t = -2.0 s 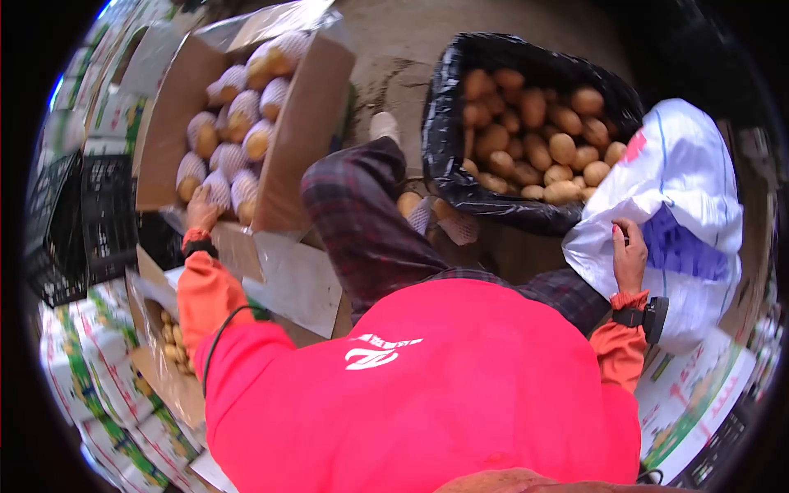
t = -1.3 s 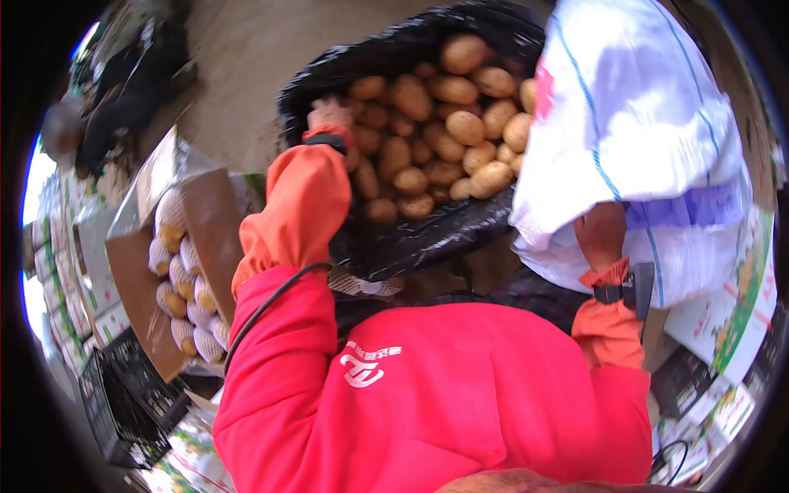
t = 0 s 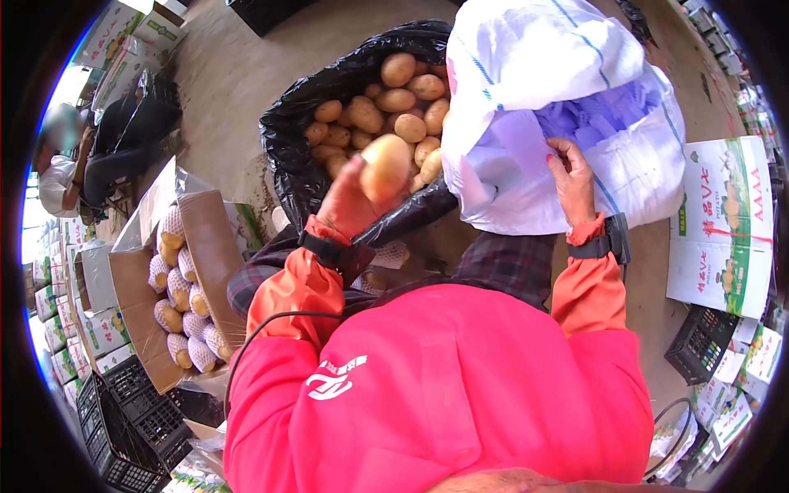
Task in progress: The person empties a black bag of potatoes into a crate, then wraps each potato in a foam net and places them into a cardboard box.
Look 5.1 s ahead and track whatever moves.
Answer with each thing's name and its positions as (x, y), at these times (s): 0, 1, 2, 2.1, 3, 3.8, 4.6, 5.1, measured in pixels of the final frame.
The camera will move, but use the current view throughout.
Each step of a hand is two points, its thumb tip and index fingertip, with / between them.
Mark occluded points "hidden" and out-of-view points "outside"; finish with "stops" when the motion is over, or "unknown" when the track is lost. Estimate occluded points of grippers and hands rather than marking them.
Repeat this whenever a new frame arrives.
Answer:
oval potato: (385, 168) (336, 239) (266, 239) (248, 249) (177, 335) stops
purple foam net: (523, 139) (331, 235) (233, 276) (219, 286) (177, 332) stops
large potato: hidden hidden hidden hidden (377, 152) (366, 115) (392, 172) (399, 197)
left hand: (355, 155)/(395, 150) (310, 289)/(305, 197) (237, 278)/(259, 239) (225, 288)/(238, 250) (204, 242)/(201, 225) (372, 115)/(365, 121) (356, 176)/(378, 161) (364, 206)/(388, 181)
right hand: (550, 159)/(549, 143) (372, 192)/(364, 185) (433, 195)/(427, 196) (450, 194)/(444, 194) (526, 137)/(526, 127) (551, 115)/(556, 100) (519, 148)/(518, 120) (539, 129)/(537, 103)

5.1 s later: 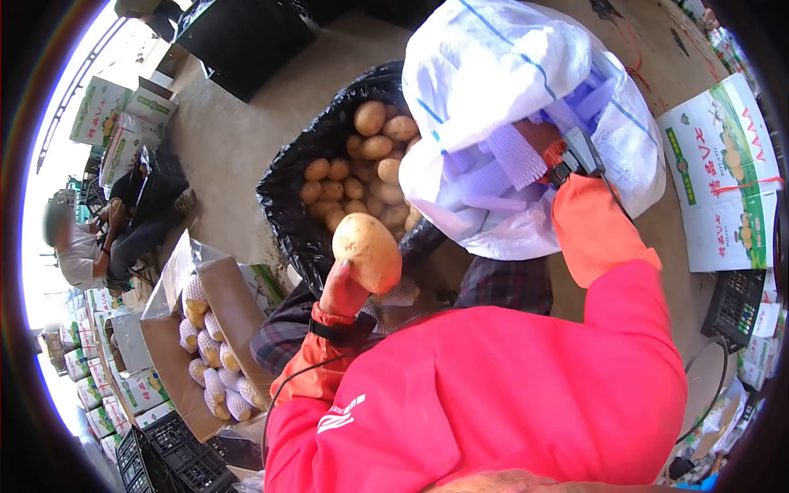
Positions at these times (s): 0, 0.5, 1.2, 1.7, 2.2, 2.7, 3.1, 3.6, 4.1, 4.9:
large potato: (366, 253) (409, 262) (384, 269) (344, 314) (289, 317) (210, 371) (221, 380) (232, 388) stops
purple foam net: (515, 155) (502, 146) (415, 214) (331, 269) (263, 294) (210, 366) (221, 376) (231, 384) stops
oblong potato: hidden hidden hidden hidden hidden hidden (400, 211) (413, 187) (358, 227) (281, 357)
purple foam net: hidden hidden hidden hidden hidden hidden hidden (478, 207) (483, 220) (314, 295)
left hand: (344, 263)/(368, 233) (415, 286)/(410, 226) (402, 302)/(373, 233) (368, 347)/(337, 280) (255, 354)/(270, 285) (218, 381)/(210, 380) (242, 317)/(240, 304) (437, 204)/(428, 182) (371, 226)/(376, 202) (309, 320)/(339, 262)
right hand: (510, 144)/(502, 119) (520, 153)/(508, 128) (441, 205)/(430, 188) (363, 244)/(360, 230) (318, 276)/(305, 268) (301, 318)/(296, 315) (513, 184)/(508, 170) (510, 228)/(493, 202) (508, 203)/(495, 193) (407, 225)/(399, 226)

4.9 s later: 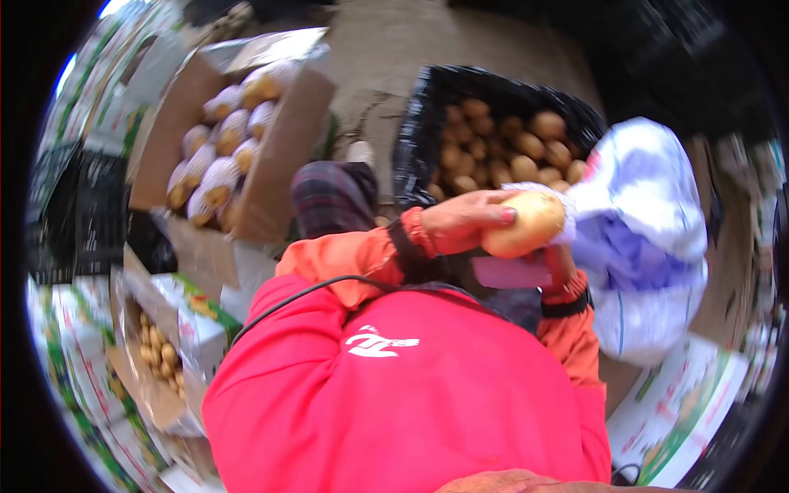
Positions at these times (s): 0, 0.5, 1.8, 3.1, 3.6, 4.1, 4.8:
oblong potato: (524, 223) (269, 104) hidden hidden (208, 148) stops
purple foam net: (555, 207) (274, 102) hidden hidden (209, 144) stops
plump potato: hidden hidden (516, 135) (475, 218) (463, 159) (286, 94) (222, 94)
purple foam net: (510, 271) (520, 208) (571, 279) (503, 189) (473, 131) (288, 89) (222, 91)
left hand: (514, 215)/(543, 201) (262, 134)/(259, 126) (545, 125)/(544, 122) (464, 227)/(518, 190) (448, 160)/(444, 127) (250, 81)/(243, 76) (252, 75)/(252, 67)
right hand: (544, 220)/(531, 214) (515, 194)/(516, 173) (605, 275)/(612, 265) (548, 184)/(536, 171) (476, 142)/(474, 130) (436, 154)/(430, 146) (489, 174)/(485, 170)

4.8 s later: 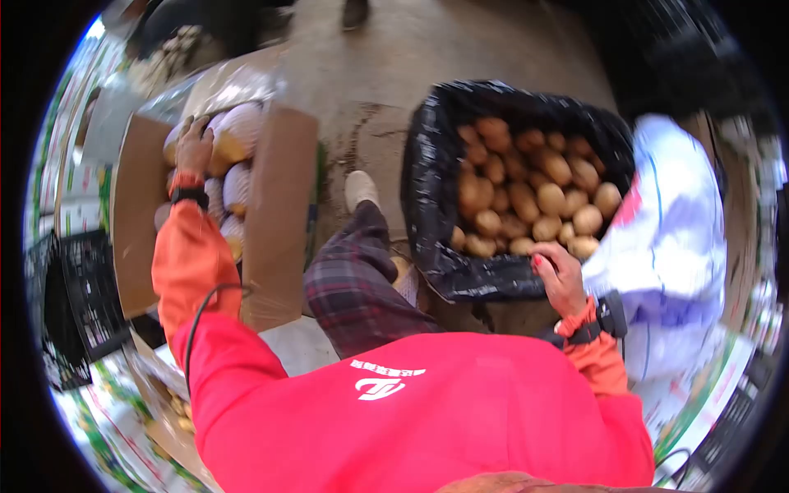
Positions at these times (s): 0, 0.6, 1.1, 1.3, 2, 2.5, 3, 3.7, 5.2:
large oval potato: hidden (592, 179) (632, 208) (638, 253) (628, 371) (595, 368) (517, 403) (185, 206) hidden
purple foam net: hidden hidden hidden hidden (645, 326) (626, 323) (511, 405) (187, 202) hidden
left hand: (209, 131)/(207, 118) (551, 174)/(573, 160) (568, 159)/(569, 167) (572, 203)/(572, 197) (621, 400)/(636, 341) (586, 375)/(593, 298) (489, 340)/(484, 282) (192, 193)/(192, 186) (606, 305)/(617, 255)
right hand: (538, 259)/(533, 252) (661, 328)/(659, 323) (655, 287)/(658, 279) (658, 282)/(662, 273) (652, 337)/(656, 328) (639, 292)/(632, 284) (490, 395)/(490, 395) (564, 303)/(562, 297) (659, 334)/(663, 324)

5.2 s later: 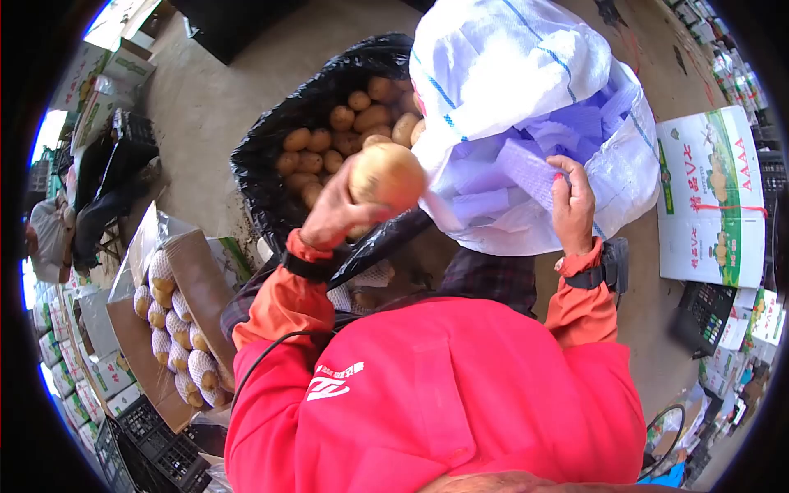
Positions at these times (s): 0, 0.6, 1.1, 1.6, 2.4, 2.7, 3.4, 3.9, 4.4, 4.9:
large blemished potato: (387, 177) (426, 282) (381, 302) (307, 294) (192, 415) (192, 399) (195, 405) stops
purple foam net: (530, 173) (430, 206) (392, 221) (271, 257) (190, 414) (190, 397) (193, 403) stops
small potatoes: hidden hidden hidden hidden hidden hidden hidden hidden (336, 180) (371, 207)
purple foam net: hidden hidden hidden hidden hidden hidden hidden hidden (512, 172) (494, 211)
left hand: (390, 212)/(386, 154) (427, 323)/(430, 228) (391, 337)/(378, 239) (287, 325)/(281, 258) (210, 412)/(204, 408) (202, 400)/(192, 408) (275, 213)/(273, 193) (387, 161)/(389, 131) (344, 181)/(342, 173) (389, 215)/(373, 196)
right hand: (559, 176)/(553, 161) (465, 189)/(451, 174) (423, 202)/(403, 190) (314, 222)/(302, 217) (282, 299)/(276, 297) (220, 438)/(178, 426) (399, 412)/(383, 415) (504, 178)/(492, 155) (528, 176)/(531, 162) (516, 212)/(517, 194)

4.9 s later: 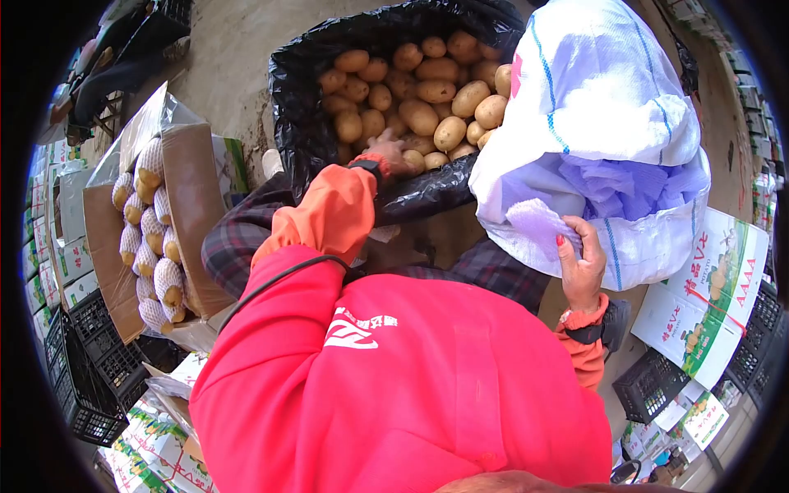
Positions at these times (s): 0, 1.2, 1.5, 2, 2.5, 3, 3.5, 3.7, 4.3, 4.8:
small potatoes: (404, 160) (188, 449) (195, 459) hidden hidden hidden hidden hidden hidden hidden
long potato: hidden hidden hidden (416, 119) (420, 115) (406, 125) (423, 304) (334, 269) (154, 251) (155, 237)
purple foam net: (540, 226) (386, 245) (389, 246) (521, 227) (520, 206) (519, 193) (439, 204) (346, 220) (154, 236) (154, 231)
left hand: (417, 173)/(406, 148) (188, 435)/(184, 435) (155, 362)/(157, 352) (384, 140)/(392, 118) (416, 124)/(430, 108) (401, 124)/(422, 108) (417, 350)/(452, 253) (298, 325)/(338, 228) (164, 250)/(160, 245) (347, 135)/(350, 116)
right hand: (560, 237)/(567, 220) (411, 244)/(398, 226) (410, 245)/(397, 218) (539, 232)/(541, 214) (540, 210)/(543, 198) (544, 194)/(542, 181) (500, 199)/(472, 182) (384, 194)/(360, 184) (449, 210)/(444, 204) (548, 193)/(548, 171)

